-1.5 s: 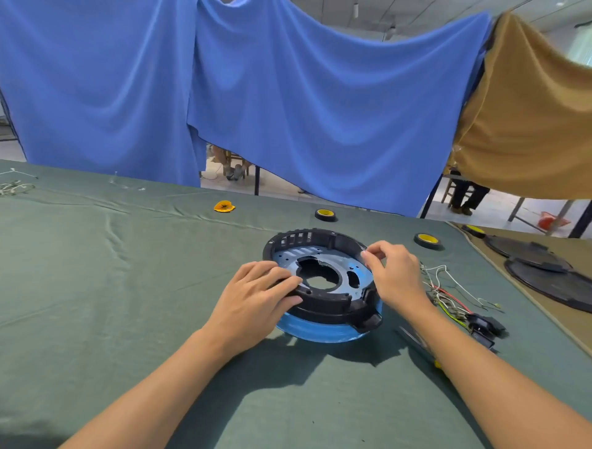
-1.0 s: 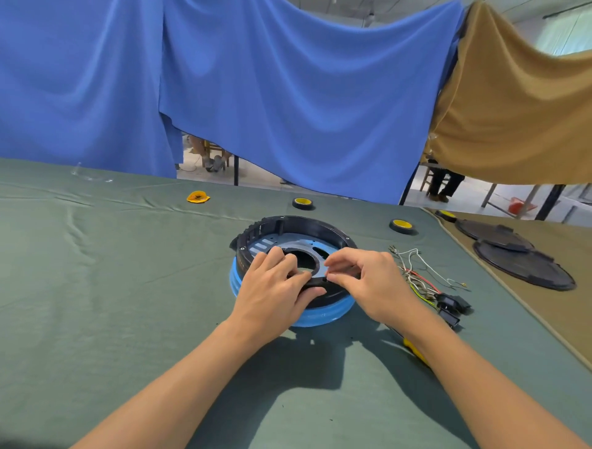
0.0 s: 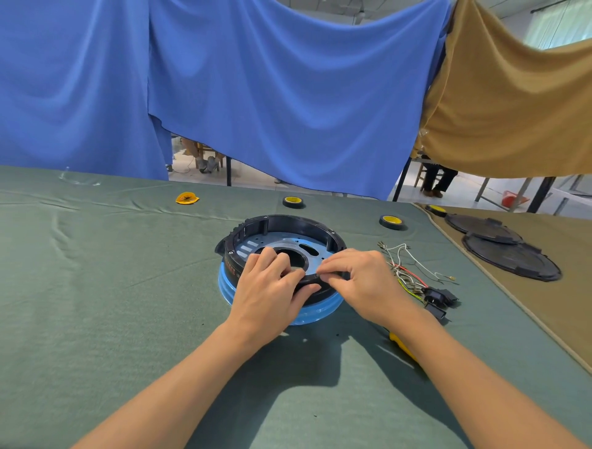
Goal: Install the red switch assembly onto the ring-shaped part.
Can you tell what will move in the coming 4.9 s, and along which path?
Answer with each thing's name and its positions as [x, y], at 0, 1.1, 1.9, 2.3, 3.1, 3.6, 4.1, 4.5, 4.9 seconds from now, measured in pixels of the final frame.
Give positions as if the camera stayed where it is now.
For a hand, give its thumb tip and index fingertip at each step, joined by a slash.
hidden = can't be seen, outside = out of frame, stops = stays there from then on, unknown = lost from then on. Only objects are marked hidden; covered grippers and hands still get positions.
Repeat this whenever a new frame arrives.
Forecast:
black and blue ring-shaped housing: [282, 268] [282, 267] [282, 267] [282, 267] [284, 265] [282, 264] [275, 265] [292, 247] [290, 223]
left hand: [315, 279]/[294, 275] [313, 279]/[294, 275] [313, 279]/[295, 273] [313, 279]/[295, 274] [314, 303]/[308, 275] [310, 316]/[305, 276] [310, 313]/[303, 273] [334, 267]/[308, 219] [331, 233]/[301, 180]
right hand: [325, 272]/[315, 271] [319, 271]/[312, 271] [320, 265]/[312, 268] [320, 267]/[309, 272] [361, 286]/[347, 275] [387, 275]/[380, 275] [378, 277]/[371, 272] [343, 279]/[334, 264] [344, 225]/[340, 209]

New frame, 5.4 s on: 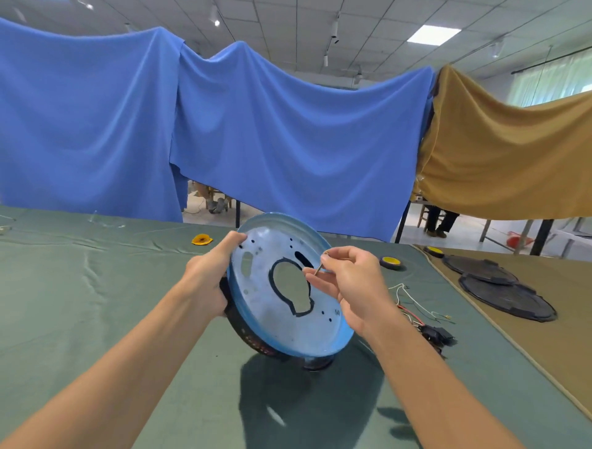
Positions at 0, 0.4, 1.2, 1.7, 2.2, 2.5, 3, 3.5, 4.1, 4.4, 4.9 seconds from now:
black and blue ring-shaped housing: [287, 289] [280, 307] [300, 326] [299, 327] [301, 327] [300, 325] [299, 322] [294, 318] [295, 318] [299, 319] [302, 318]
yellow-handled screwdriver: [402, 378] [402, 378] [402, 378] [402, 378] [402, 378] [402, 378] [402, 378] [402, 378] [383, 304] [311, 267] [271, 238]
small metal screw: [318, 269] [279, 286] [249, 279] [246, 280] [245, 283] [244, 285] stops
left hand: [250, 235]/[246, 256] [234, 261]/[237, 283] [247, 270]/[260, 293] [246, 271]/[260, 291] [245, 272]/[259, 292] [245, 272]/[259, 291] [243, 273]/[253, 292] [240, 281]/[239, 298] [239, 280]/[243, 302] [243, 278]/[252, 300] [248, 276]/[256, 298]
right hand: [324, 258]/[323, 257] [283, 274]/[279, 271] [250, 269]/[250, 266] [248, 271]/[245, 269] [248, 279]/[243, 283] [244, 280]/[244, 283] [284, 264]/[294, 280] [378, 313]/[382, 321] [380, 304]/[378, 306] [299, 270]/[305, 262] [262, 241]/[266, 213]

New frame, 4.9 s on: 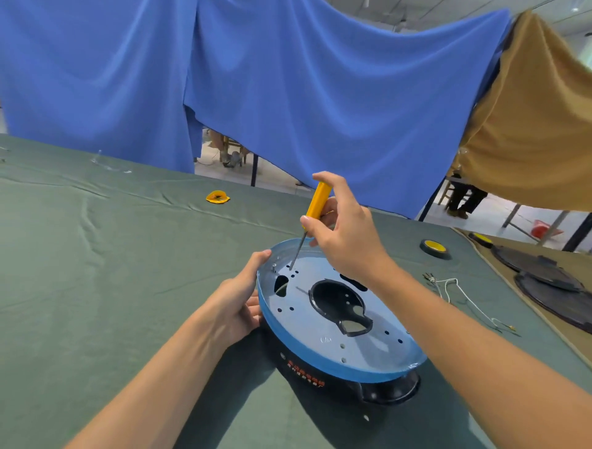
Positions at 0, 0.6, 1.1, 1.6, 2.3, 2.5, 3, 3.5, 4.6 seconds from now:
yellow-handled screwdriver: [314, 211] [292, 207] [288, 210] [286, 210] [287, 216] [288, 217] [291, 228] [320, 198] [282, 252]
right hand: [302, 214]/[311, 176] [282, 210]/[292, 168] [278, 215]/[281, 174] [276, 216]/[276, 177] [278, 225]/[281, 207] [276, 230]/[282, 212] [283, 221]/[290, 212] [301, 187]/[322, 192] [271, 270]/[276, 268]

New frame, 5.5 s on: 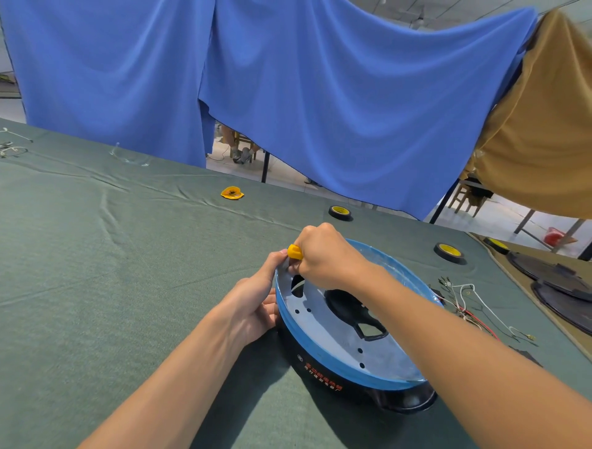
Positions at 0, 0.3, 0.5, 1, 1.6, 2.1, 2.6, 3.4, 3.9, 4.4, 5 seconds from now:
yellow-handled screwdriver: [296, 252] [298, 250] [326, 230] [317, 214] [315, 218] [308, 222] [308, 223] [312, 228] [304, 228] stops
right hand: [293, 263]/[297, 265] [285, 264]/[303, 264] [307, 232]/[320, 243] [307, 198]/[319, 189] [303, 204]/[312, 193] [295, 195]/[309, 203] [282, 200]/[319, 207] [288, 206]/[312, 202] [277, 200]/[310, 199] [279, 204]/[301, 193] [302, 213]/[295, 201]

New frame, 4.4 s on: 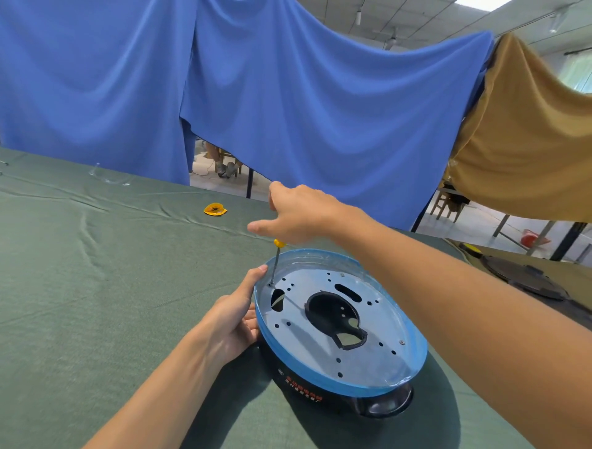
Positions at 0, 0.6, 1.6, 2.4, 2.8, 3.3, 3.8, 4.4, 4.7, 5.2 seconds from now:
right hand: [256, 221]/[278, 209] [278, 228]/[272, 217] [285, 219]/[278, 217] [265, 215]/[282, 215] [279, 213]/[282, 214] [273, 211]/[284, 213] [258, 216]/[284, 213] [276, 231]/[277, 224] [271, 224]/[290, 226] [264, 235]/[276, 216]

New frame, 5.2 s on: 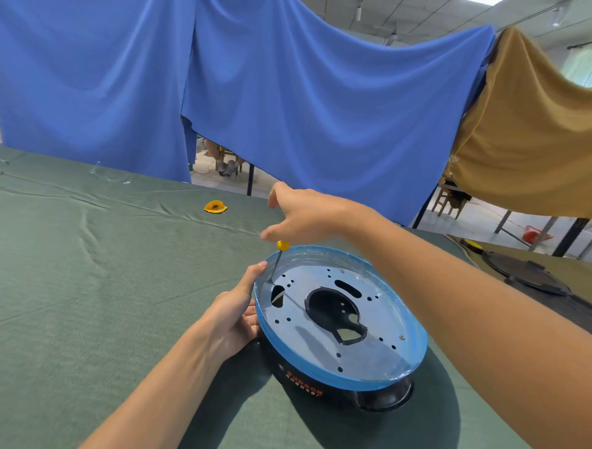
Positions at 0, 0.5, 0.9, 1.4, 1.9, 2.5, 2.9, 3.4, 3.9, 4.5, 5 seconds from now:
right hand: [264, 231]/[275, 212] [285, 226]/[273, 219] [269, 235]/[277, 216] [277, 240]/[270, 222] [287, 226]/[277, 227] [269, 219]/[297, 222] [276, 222]/[293, 224] [281, 220]/[290, 223] [277, 234]/[282, 242] [274, 236]/[292, 235] [284, 233]/[295, 240]

